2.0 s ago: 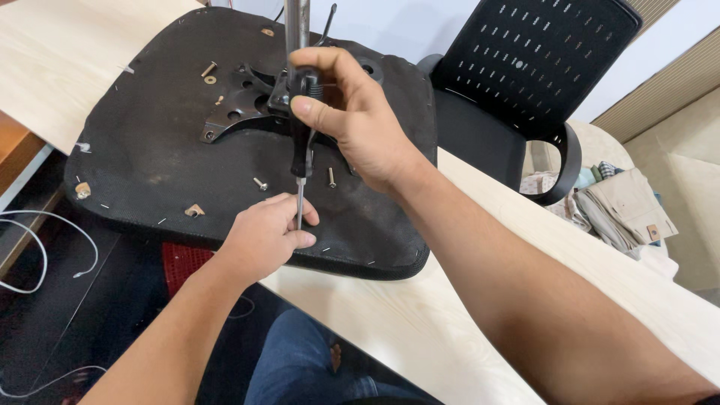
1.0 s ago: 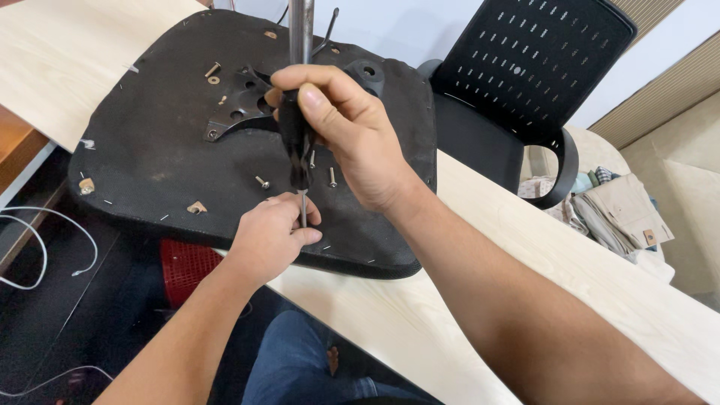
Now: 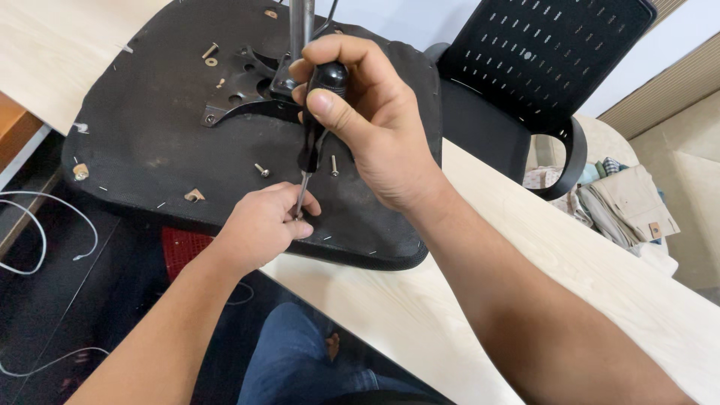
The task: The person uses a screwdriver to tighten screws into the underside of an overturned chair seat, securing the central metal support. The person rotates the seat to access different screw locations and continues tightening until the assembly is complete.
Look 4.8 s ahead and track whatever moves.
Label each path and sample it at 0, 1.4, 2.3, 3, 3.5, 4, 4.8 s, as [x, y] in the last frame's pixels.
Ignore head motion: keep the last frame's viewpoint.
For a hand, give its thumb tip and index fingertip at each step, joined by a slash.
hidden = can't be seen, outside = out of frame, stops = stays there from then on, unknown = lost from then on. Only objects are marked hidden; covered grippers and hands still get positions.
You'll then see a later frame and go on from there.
black-handled screwdriver: [312, 146] [304, 152] [308, 147] [303, 142] [304, 142] [296, 147] [304, 141]
right hand: [314, 99]/[315, 64] [298, 95]/[285, 69] [308, 76]/[297, 59] [308, 76]/[298, 46] [298, 79]/[295, 50] [282, 77]/[274, 54] [296, 69]/[290, 42]

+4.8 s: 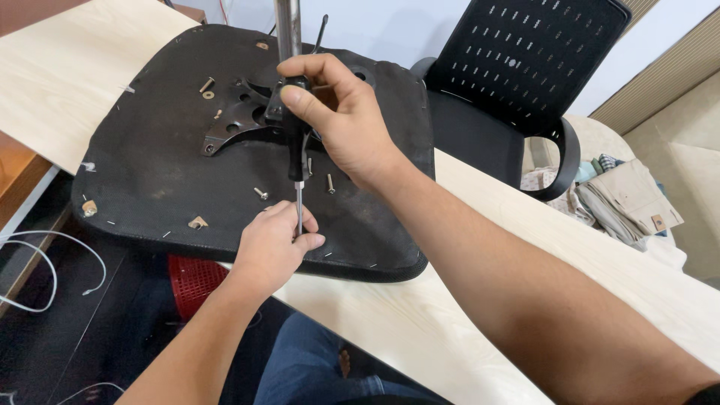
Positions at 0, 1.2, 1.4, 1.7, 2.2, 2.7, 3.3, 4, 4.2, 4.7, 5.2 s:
black-handled screwdriver: [296, 158] [306, 161] [305, 160] [310, 160] [347, 150] [381, 258] [387, 265] [327, 231] stops
right hand: [283, 93]/[276, 71] [294, 102]/[297, 70] [307, 101]/[304, 69] [311, 104]/[307, 69] [382, 84]/[378, 70] [327, 206]/[334, 215] [328, 244]/[316, 233] [305, 247]/[315, 229] [307, 244]/[311, 228] [308, 247]/[313, 231] [307, 252]/[318, 234]

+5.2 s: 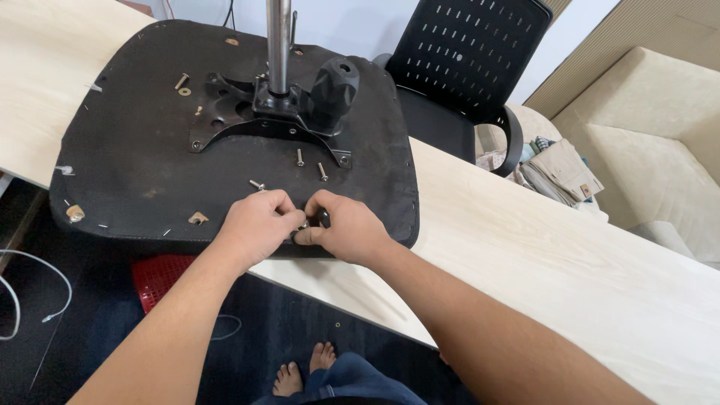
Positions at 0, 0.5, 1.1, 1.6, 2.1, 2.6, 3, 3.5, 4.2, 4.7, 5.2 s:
black-handled screwdriver: [323, 218] [320, 212] [314, 208] [319, 215] [380, 234] [402, 230] [401, 237] [383, 248] stops
black chair seat with metal support: [242, 141] [242, 141] [242, 141] [242, 141] [242, 141] [242, 141] [242, 141] [235, 128] [233, 123] [239, 127] [239, 127]
short silver screw: [303, 225] hidden hidden [295, 222] [329, 178] [309, 143] stops
left hand: [303, 217]/[292, 223] [297, 207]/[291, 216] [290, 188]/[283, 198] [290, 190]/[283, 199] [292, 193]/[287, 200] [257, 207]/[213, 180] [250, 211]/[205, 182] [228, 198]/[194, 167] [310, 174]/[291, 139] [310, 185]/[304, 162] [308, 194]/[312, 175]
right hand: [303, 238]/[312, 220] [299, 229]/[309, 219] [296, 230]/[303, 212] [300, 233]/[307, 217] [331, 183]/[336, 177] [366, 177]/[371, 176] [355, 188]/[362, 184] [332, 197]/[341, 192] [326, 200]/[332, 194] [327, 200]/[332, 195] [325, 190]/[329, 180]

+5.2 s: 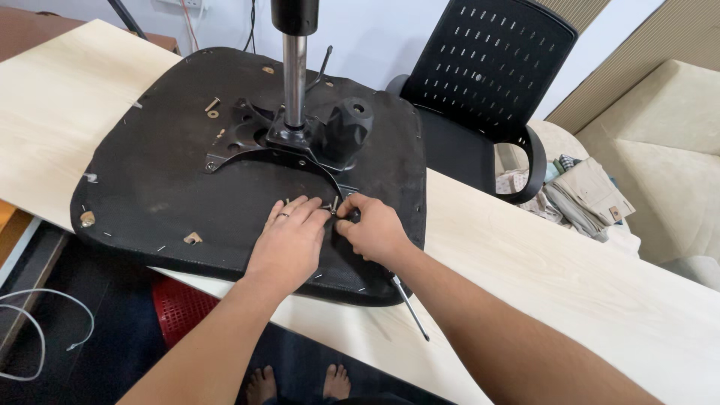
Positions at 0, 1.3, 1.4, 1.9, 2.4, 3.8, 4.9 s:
black-handled screwdriver: [395, 280] [400, 291] [400, 290] [399, 294] [398, 294] [443, 270] [424, 261]
long silver screw: [334, 205] hidden hidden [263, 184] stops
left hand: [320, 230]/[324, 210] [311, 234]/[309, 215] [310, 228]/[298, 208] [235, 236]/[124, 241] [211, 235]/[101, 234] [279, 227]/[219, 199] [217, 215]/[164, 193]
right hand: [337, 226]/[341, 215] [343, 229]/[344, 224] [346, 231]/[345, 225] [345, 233]/[345, 227] [341, 235]/[343, 232] [403, 205]/[414, 227] [399, 196]/[407, 214]

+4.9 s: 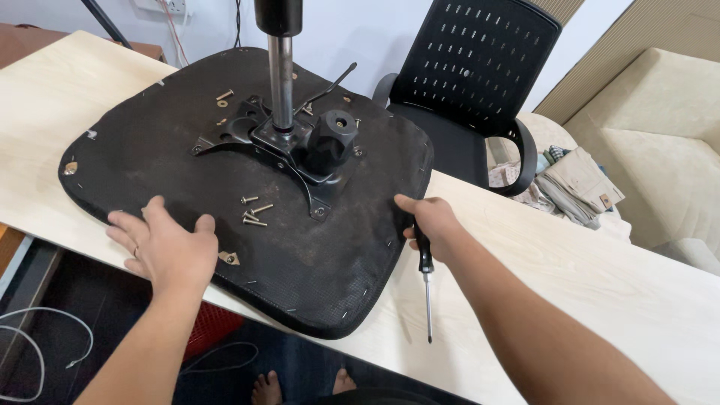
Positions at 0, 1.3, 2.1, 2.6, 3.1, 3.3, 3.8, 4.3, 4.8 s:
black-handled screwdriver: [425, 262] [433, 251] [427, 290] [407, 323] [455, 238] [463, 234] [462, 264] [438, 261] [386, 255]
black chair seat with metal support: [253, 180] [257, 186] [280, 209] [304, 207] [284, 207] [278, 190] [274, 178] [270, 188] [267, 199]
long silver screw: [255, 223] [255, 223] [255, 223] [255, 223] [255, 223] [255, 223] [255, 223] [204, 200] [239, 230]
left hand: [213, 224]/[158, 204] [208, 244]/[157, 228] [163, 231]/[134, 212] unknown
right hand: [398, 198]/[406, 215] [403, 187]/[409, 205] [394, 219]/[400, 242] [374, 242]/[380, 264] [415, 185]/[445, 170] [411, 190]/[425, 186] [414, 210]/[431, 208] [389, 201]/[406, 186] [348, 194]/[359, 180]

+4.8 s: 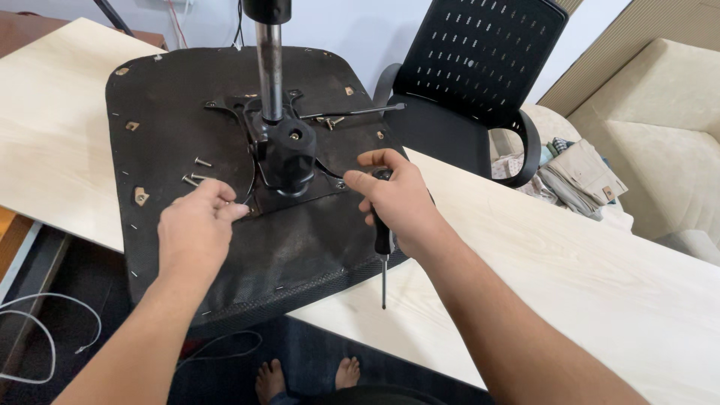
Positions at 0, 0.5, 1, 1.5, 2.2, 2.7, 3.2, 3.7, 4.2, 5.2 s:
black-handled screwdriver: [382, 239] [376, 240] [342, 212] [291, 135] [255, 146] [251, 144] [246, 145] [234, 128] [240, 146] [249, 147]
long silver screw: [233, 205] [248, 206] [252, 196] [249, 185] [235, 191] [230, 197] [229, 197] [236, 197] hidden hidden
left hand: [241, 210]/[229, 201] [244, 204]/[246, 195] [254, 204]/[254, 196] [258, 203]/[255, 197] [253, 204]/[249, 194] [258, 209]/[253, 201] [257, 210]/[253, 203] [262, 211]/[252, 202] [259, 210]/[256, 201] [264, 198]/[258, 193]
right hand: [345, 177]/[357, 165] [345, 178]/[355, 164] [328, 175]/[324, 140] [283, 102]/[298, 71] [243, 114]/[245, 76] [233, 109]/[232, 69] [228, 113]/[222, 74] [224, 140]/[209, 119] [198, 121]/[195, 102] [221, 106]/[225, 121]

